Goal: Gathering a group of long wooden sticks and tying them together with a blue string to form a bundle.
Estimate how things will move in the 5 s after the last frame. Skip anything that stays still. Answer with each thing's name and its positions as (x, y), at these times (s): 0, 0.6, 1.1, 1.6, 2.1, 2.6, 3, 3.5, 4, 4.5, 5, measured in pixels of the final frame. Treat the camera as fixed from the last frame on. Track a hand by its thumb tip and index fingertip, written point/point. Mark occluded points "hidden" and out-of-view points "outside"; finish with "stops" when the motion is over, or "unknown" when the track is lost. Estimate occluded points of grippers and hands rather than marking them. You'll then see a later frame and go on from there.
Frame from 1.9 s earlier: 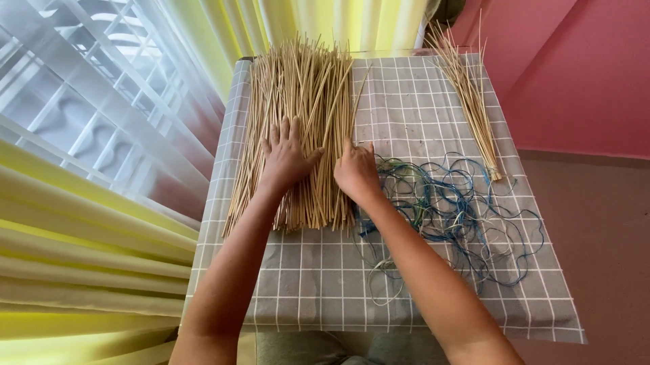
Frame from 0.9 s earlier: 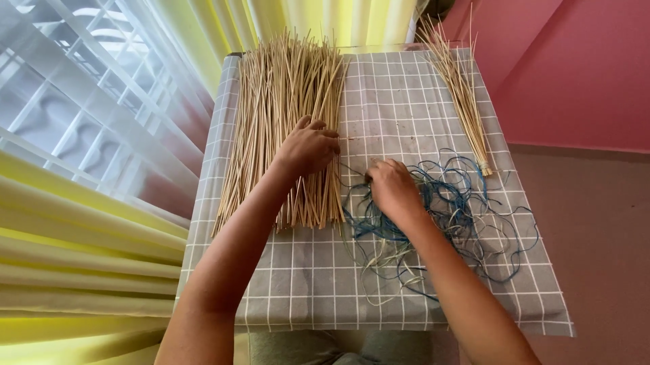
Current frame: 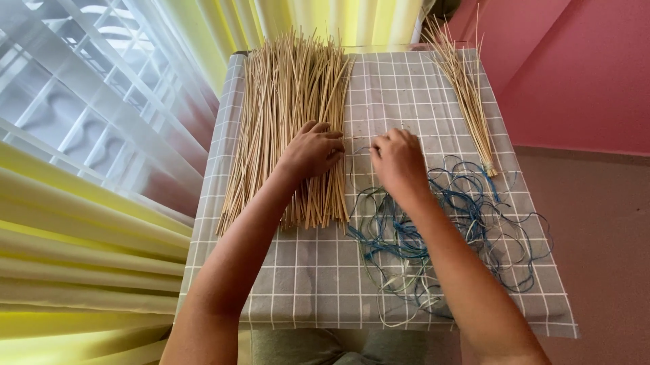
small bundle of wooden sticks: (466, 100) (466, 100) (466, 100) (467, 96) (494, 80) (382, 104) (310, 113) (332, 119) (324, 119) (307, 118) (302, 122)
short pale binding string: (490, 166) (490, 166) (490, 166) (465, 181) (434, 198) (397, 220) (337, 234) (333, 245) (325, 241) (324, 234) (327, 229)
left hand: (342, 156)/(345, 149) (355, 149)/(355, 144) (348, 143)/(340, 136) (357, 166)/(359, 160) (344, 180)/(346, 178) (369, 128)/(387, 124) (323, 134)/(335, 157) (335, 144)/(344, 171) (327, 139)/(336, 163) (313, 134)/(323, 156) (308, 130)/(318, 150)
right hand: (375, 152)/(377, 153) (465, 242)/(442, 219) (473, 256)/(434, 247) (472, 148)/(493, 150) (510, 135)/(522, 129) (398, 180)/(374, 177) (345, 225)/(344, 219) (339, 245)/(339, 241) (342, 240)/(331, 233) (337, 242)/(333, 236) (341, 240)/(339, 234)

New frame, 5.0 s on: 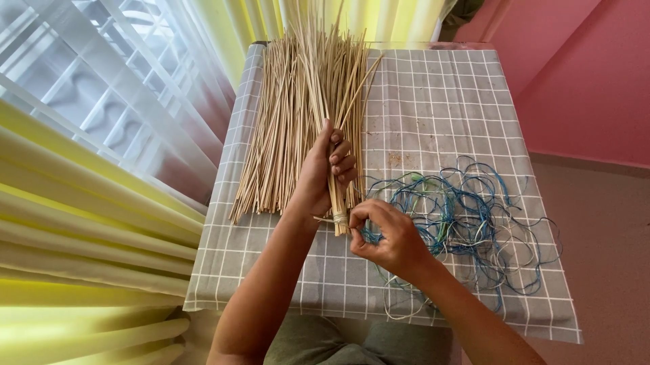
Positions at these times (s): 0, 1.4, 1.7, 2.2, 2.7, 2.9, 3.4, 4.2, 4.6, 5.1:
small bundle of wooden sticks: (321, 112) (278, 98) (277, 101) (269, 102) (221, 104) (216, 102) (303, 105) (225, 105) (305, 103) (306, 117)
short pale binding string: (340, 218) (350, 207) (350, 207) (357, 205) (334, 181) (335, 179) (396, 195) (484, 217) hidden hidden
left hand: (326, 120)/(335, 140) (294, 117)/(312, 133) (299, 120)/(317, 139) (296, 120)/(311, 132) (255, 115)/(276, 129) (256, 116)/(278, 130) (335, 131)/(359, 148) (271, 117)/(292, 125) (319, 122)/(311, 147) (313, 130)/(302, 135)
right hand: (353, 230)/(351, 224) (383, 214)/(383, 208) (366, 218)/(362, 212) (364, 228)/(366, 223) (436, 217)/(442, 218) (486, 230)/(492, 230) (377, 210)/(378, 187) (493, 221)/(484, 218) (449, 230)/(458, 196) (371, 167)/(369, 158)

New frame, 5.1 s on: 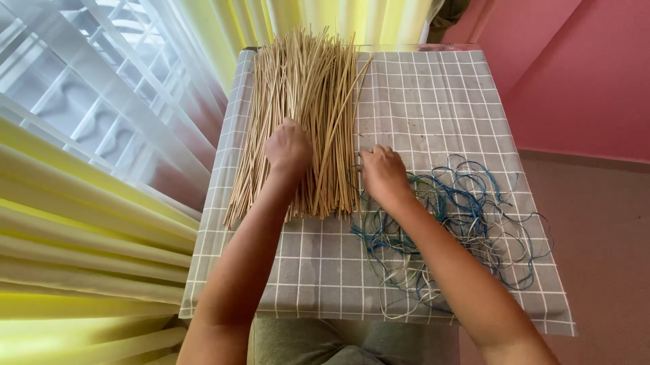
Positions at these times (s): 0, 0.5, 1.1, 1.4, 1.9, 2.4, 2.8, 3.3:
left hand: (306, 135)/(295, 140) (320, 137)/(285, 120) (319, 130)/(312, 106) (321, 126)/(307, 101) (324, 123)/(308, 102) (326, 129)/(316, 108) (353, 126)/(359, 110) (364, 143)/(370, 120)
right hand: (364, 170)/(362, 161) (438, 212)/(426, 211) (339, 173)/(339, 162) (325, 156)/(328, 143) (337, 156)/(331, 136) (348, 160)/(347, 153) (325, 143)/(320, 108) (390, 122)/(339, 119)

